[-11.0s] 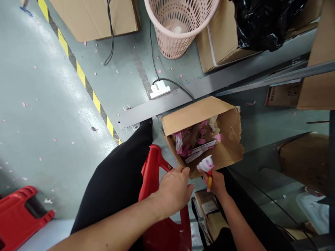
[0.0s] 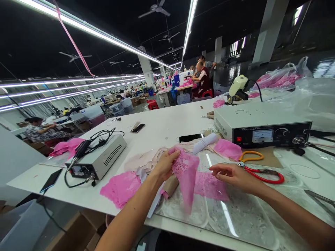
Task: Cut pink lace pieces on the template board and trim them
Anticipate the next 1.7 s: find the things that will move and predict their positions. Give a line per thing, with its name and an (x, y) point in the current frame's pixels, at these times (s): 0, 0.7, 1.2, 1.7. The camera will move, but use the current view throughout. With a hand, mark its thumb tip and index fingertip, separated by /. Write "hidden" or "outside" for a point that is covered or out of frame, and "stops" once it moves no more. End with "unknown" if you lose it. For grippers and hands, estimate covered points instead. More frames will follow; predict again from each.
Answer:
pink lace piece: (186, 173) (194, 175) (206, 181) (214, 179)
left hand: (185, 150)/(183, 155) (198, 152)/(194, 155) (182, 159)/(181, 163) (187, 168)/(186, 169)
right hand: (214, 177)/(208, 174) (201, 171)/(194, 154) (221, 179)/(225, 180) (226, 167)/(229, 168)

